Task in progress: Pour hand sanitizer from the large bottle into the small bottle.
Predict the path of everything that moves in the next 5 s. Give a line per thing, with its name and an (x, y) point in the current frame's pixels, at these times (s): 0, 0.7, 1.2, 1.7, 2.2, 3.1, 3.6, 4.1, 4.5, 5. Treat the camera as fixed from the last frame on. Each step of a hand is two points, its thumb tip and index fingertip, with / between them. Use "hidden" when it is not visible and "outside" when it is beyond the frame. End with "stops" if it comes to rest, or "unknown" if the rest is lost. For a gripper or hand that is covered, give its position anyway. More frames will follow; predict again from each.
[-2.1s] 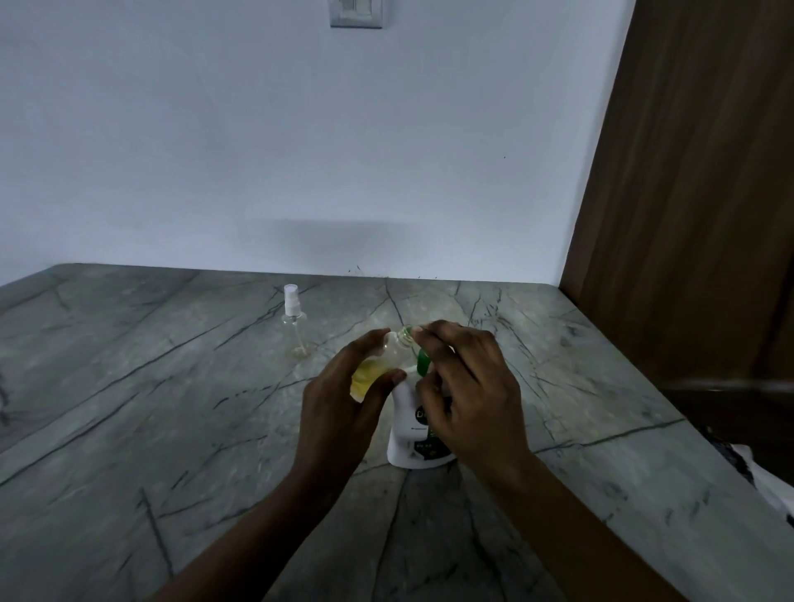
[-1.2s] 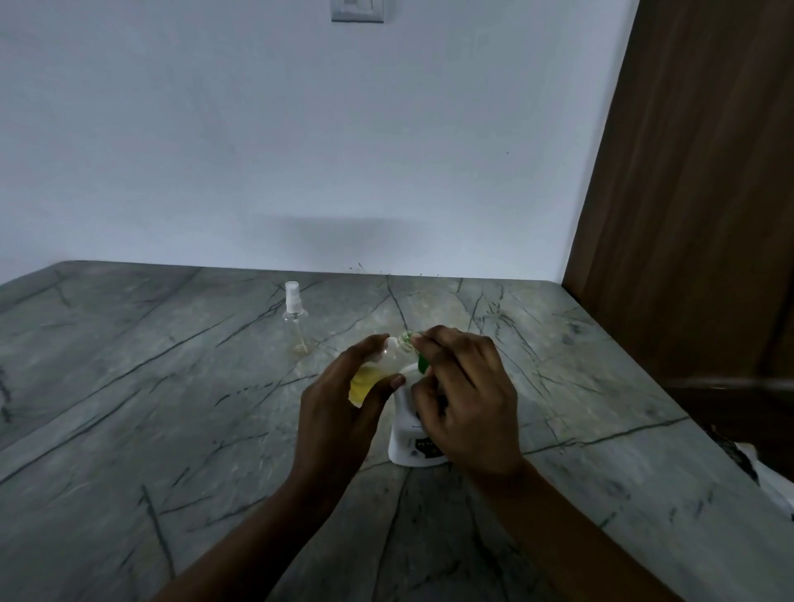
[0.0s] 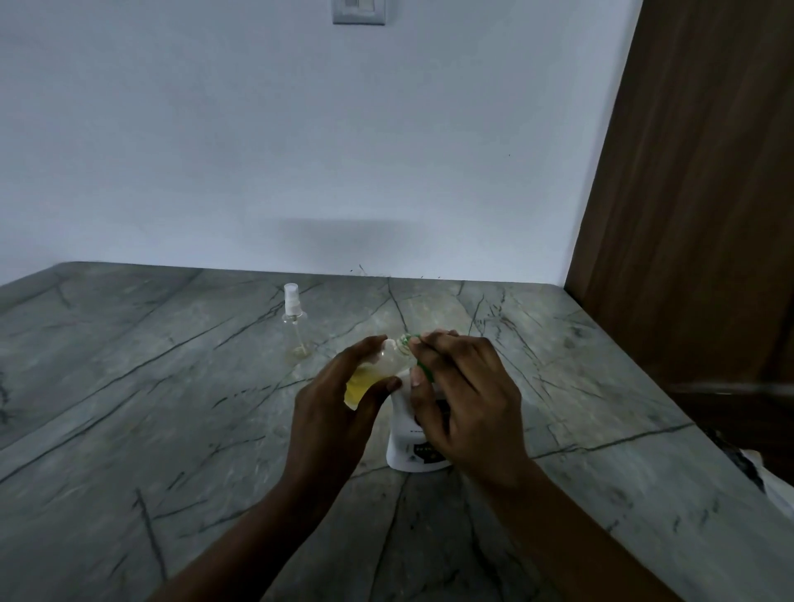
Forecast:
right hand: (419, 356)/(419, 333) (422, 342)/(421, 323) (423, 353)/(419, 330) (431, 348)/(425, 309) (425, 350)/(420, 316) (430, 352)/(420, 317) (425, 356)/(420, 323) (424, 358)/(420, 328) (434, 352)/(421, 318) (426, 357)/(418, 331)

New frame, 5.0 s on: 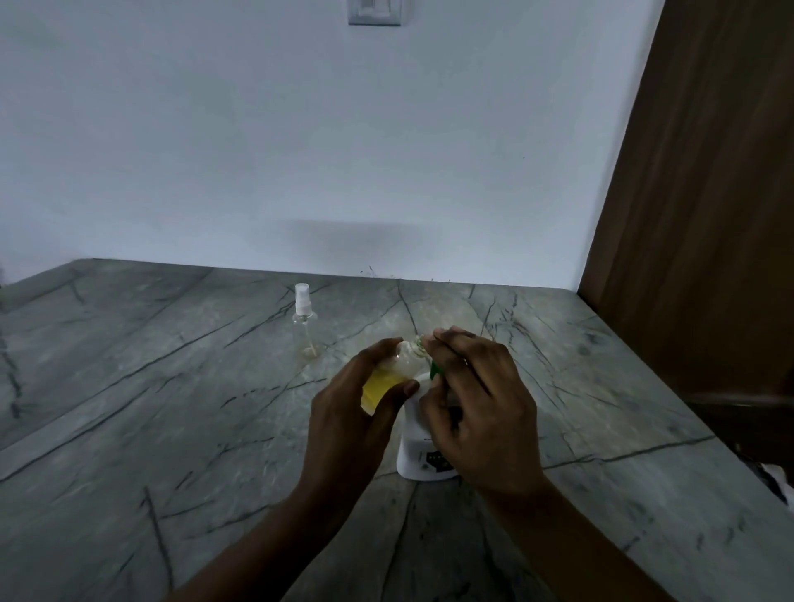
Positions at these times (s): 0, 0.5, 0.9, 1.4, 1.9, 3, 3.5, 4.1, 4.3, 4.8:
right hand: (442, 360)/(433, 333) (439, 361)/(434, 324) (442, 361)/(437, 324) (434, 370)/(432, 332) (437, 359)/(432, 325) (430, 364)/(433, 323) (428, 372)/(430, 333) (434, 360)/(432, 326) stops

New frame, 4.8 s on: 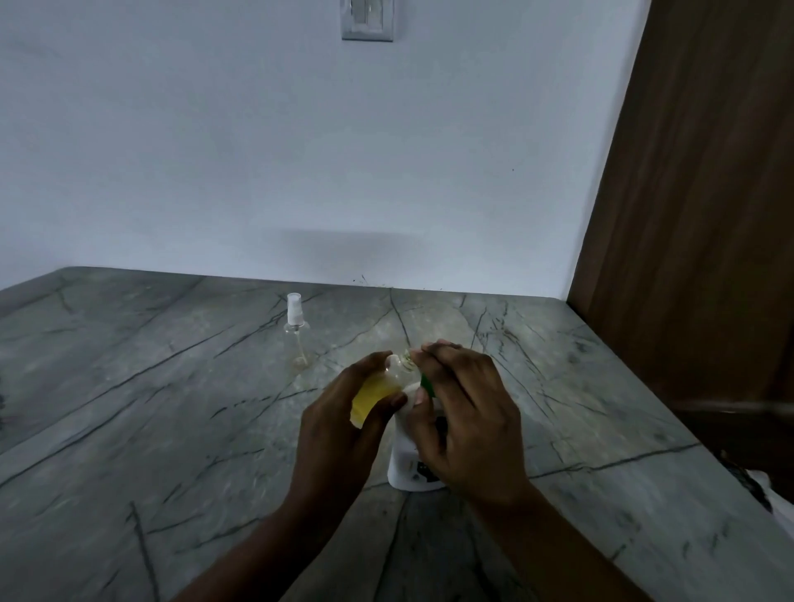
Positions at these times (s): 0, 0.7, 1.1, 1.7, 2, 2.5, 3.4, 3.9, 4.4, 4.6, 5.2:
right hand: (423, 375)/(423, 345) (428, 365)/(425, 333) (431, 360)/(425, 333) (430, 364)/(422, 339) (429, 365)/(424, 332) (416, 381)/(424, 344) (420, 369)/(423, 331) (419, 378)/(423, 345) (421, 368)/(422, 330) (425, 365)/(423, 332) (416, 378)/(421, 343)

